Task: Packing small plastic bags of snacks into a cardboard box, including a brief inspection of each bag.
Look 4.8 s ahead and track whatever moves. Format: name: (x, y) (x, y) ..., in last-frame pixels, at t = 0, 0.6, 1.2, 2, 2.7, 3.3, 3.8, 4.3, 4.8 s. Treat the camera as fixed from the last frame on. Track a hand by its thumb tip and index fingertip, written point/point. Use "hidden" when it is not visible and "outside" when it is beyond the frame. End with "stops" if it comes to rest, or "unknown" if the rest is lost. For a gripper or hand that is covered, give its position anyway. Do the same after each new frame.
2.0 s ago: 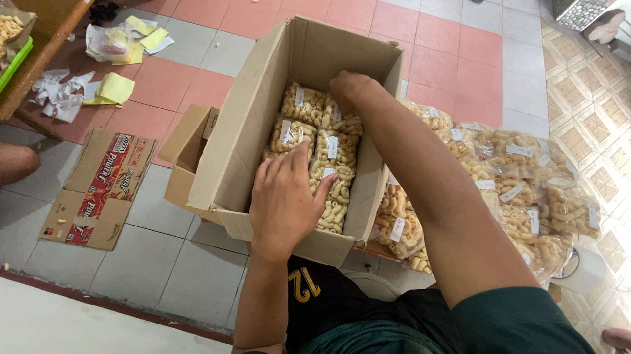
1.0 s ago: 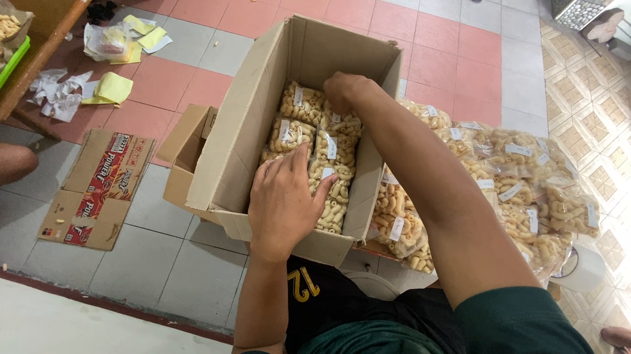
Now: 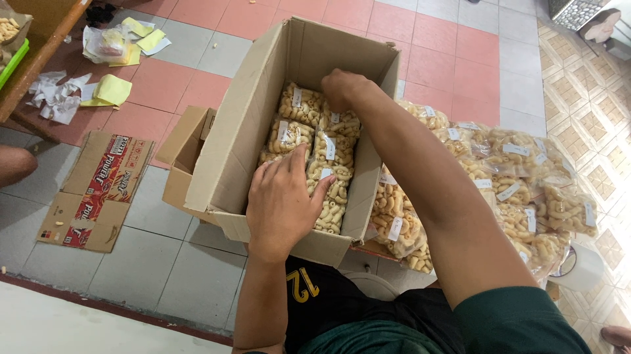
left hand: (334, 176)/(303, 146) (335, 177)/(303, 146) (334, 177)/(302, 146) (335, 179)/(302, 148) (333, 174)/(302, 148) (314, 168)/(309, 159) (384, 212)/(389, 204) (488, 262)/(495, 255) (477, 257)/(486, 253)
right hand: (333, 105)/(338, 103) (324, 127)/(332, 115) (332, 125)/(336, 116) (322, 109)/(331, 105) (386, 81)/(405, 98) (406, 252)/(405, 239) (499, 230)/(508, 231) (468, 230)/(498, 217) (487, 220)/(495, 218)

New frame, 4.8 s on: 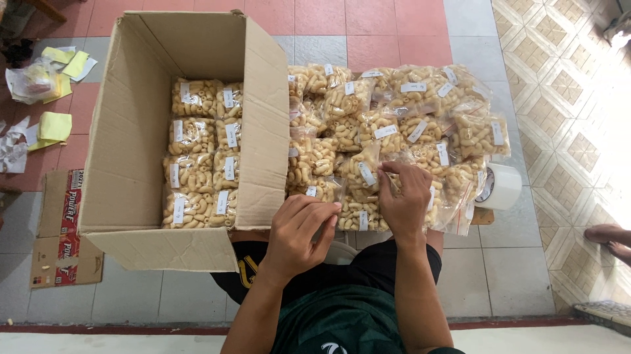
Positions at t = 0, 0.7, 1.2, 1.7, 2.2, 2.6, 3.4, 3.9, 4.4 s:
clear snack bag with white label: (363, 175) (362, 191) (363, 196) (359, 201) (357, 203) (357, 203) (358, 203) (359, 202) (352, 202)
left hand: (335, 215)/(342, 209) (346, 183)/(350, 177) (343, 184)/(349, 164) (335, 181)/(352, 181) (336, 184)/(347, 182) (335, 186)/(345, 181) (340, 189)/(346, 190) (339, 189)/(349, 191) (341, 183)/(349, 185)
right hand: (379, 169)/(382, 166) (373, 186)/(400, 161) (381, 187)/(399, 178) (384, 184)/(382, 177) (376, 187)/(374, 179) (378, 186)/(379, 184) (376, 187)/(388, 168) (370, 188)/(386, 182) (359, 190)/(360, 183)

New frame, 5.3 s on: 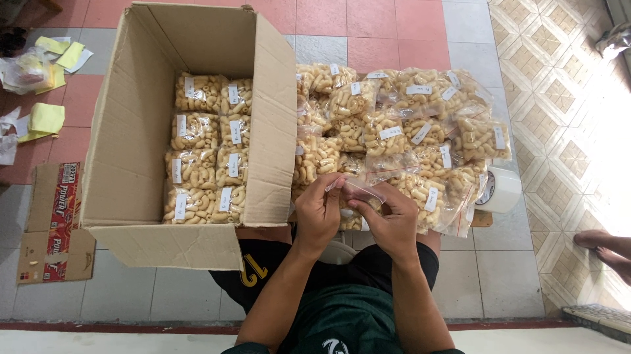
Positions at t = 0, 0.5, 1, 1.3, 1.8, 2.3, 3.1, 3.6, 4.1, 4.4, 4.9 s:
clear snack bag with white label: (357, 204) (358, 206) (358, 209) (363, 205) (350, 200) (357, 217) (365, 204) (382, 193) (375, 176) (367, 167) (287, 124)
left hand: (339, 179)/(348, 176) (340, 191)/(351, 185) (333, 186)/(352, 186) (347, 198)/(348, 171) (330, 184)/(335, 193) (339, 188)/(343, 202) (333, 169)/(344, 176) (344, 193)/(359, 171) (360, 193)/(341, 154) (362, 200)/(331, 160) (240, 204)/(207, 152)
right hand: (346, 201)/(353, 195) (386, 186)/(380, 184) (391, 190)/(379, 193) (394, 181)/(387, 187) (394, 191)/(419, 170) (342, 231)/(347, 201) (347, 226)/(384, 180) (379, 211)/(415, 172) (371, 198)/(401, 159) (375, 178)/(389, 146) (297, 133)/(305, 99)

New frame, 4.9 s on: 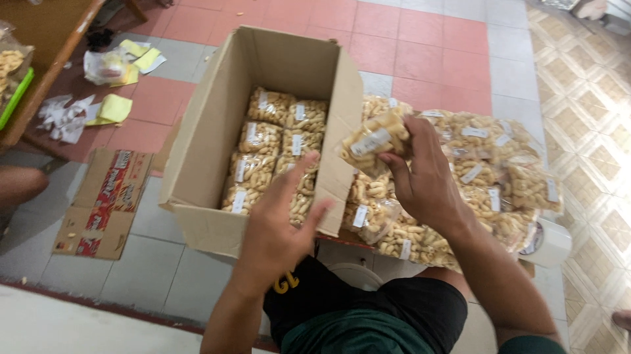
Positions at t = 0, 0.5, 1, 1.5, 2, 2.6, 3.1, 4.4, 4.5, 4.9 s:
clear snack bag with white label: (375, 143) (234, 153) (247, 201) (246, 199) (246, 197) (254, 197) (256, 198) (252, 215) stops
left hand: (331, 204)/(313, 154) (213, 165)/(189, 132) (202, 162)/(186, 132) (194, 168)/(185, 135) (200, 164)/(191, 135) (239, 167)/(190, 136) (239, 171)/(186, 138) (240, 169)/(190, 140) (239, 168)/(189, 141) (235, 165)/(189, 140)
right hand: (384, 151)/(394, 124) (242, 167)/(247, 141) (237, 194)/(237, 179) (252, 210)/(253, 200) (268, 203)/(255, 189) (266, 193)/(262, 180) (270, 192)/(270, 180) (238, 101)/(240, 94) (274, 89)/(280, 83) (444, 161)/(449, 160)

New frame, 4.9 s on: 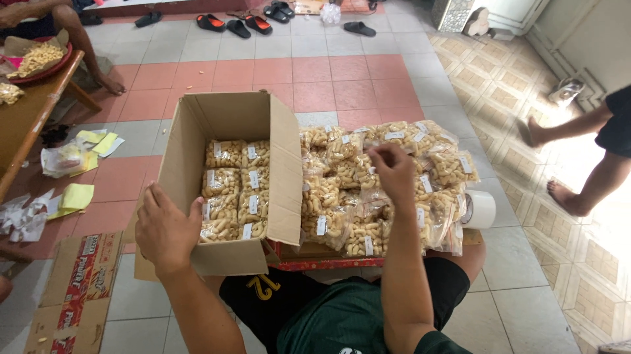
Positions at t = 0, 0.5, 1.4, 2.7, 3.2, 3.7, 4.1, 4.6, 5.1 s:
clear snack bag with white label: (371, 172) (375, 171) (376, 177) (350, 199) (350, 204) (344, 199) (343, 202) (352, 192) (355, 195)
left hand: (198, 197)/(154, 185) (194, 188)/(168, 172) (354, 199)/(356, 182) (339, 196)/(317, 176) (321, 192)/(326, 192) (323, 189)/(324, 190) (330, 192)/(329, 192) (346, 199)/(341, 187) (346, 201)/(337, 192)
right hand: (369, 154)/(374, 154) (374, 170)/(385, 164) (373, 170)/(392, 159) (359, 186)/(365, 183) (350, 187)/(359, 185) (350, 183)/(358, 180) (345, 188)/(352, 182) (365, 172)/(371, 169) (347, 216)/(344, 200)

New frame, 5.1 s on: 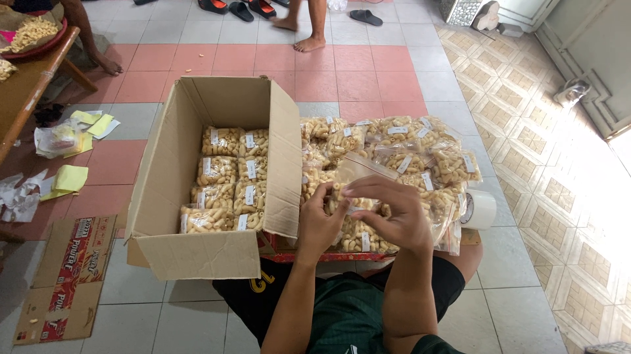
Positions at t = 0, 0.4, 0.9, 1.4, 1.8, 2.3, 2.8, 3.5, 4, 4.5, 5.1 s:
clear snack bag with white label: (357, 192) (345, 207) (328, 207) (331, 198) (335, 176) (329, 177) (339, 175) stops
left hand: (348, 198)/(338, 188) (338, 200)/(338, 191) (303, 194)/(304, 185) (310, 192)/(297, 164) (332, 199)/(305, 168) (326, 194)/(296, 169) (331, 195)/(314, 172) (332, 196)/(315, 174) (325, 192)/(311, 176) (313, 189)/(312, 179) (315, 189)/(310, 181)
right hand: (350, 214)/(347, 198) (338, 218)/(330, 184) (321, 251)/(324, 160) (333, 226)/(341, 160) (341, 197)/(352, 153) (338, 188)/(347, 149) (346, 188)/(359, 158) (347, 186)/(357, 162) stops

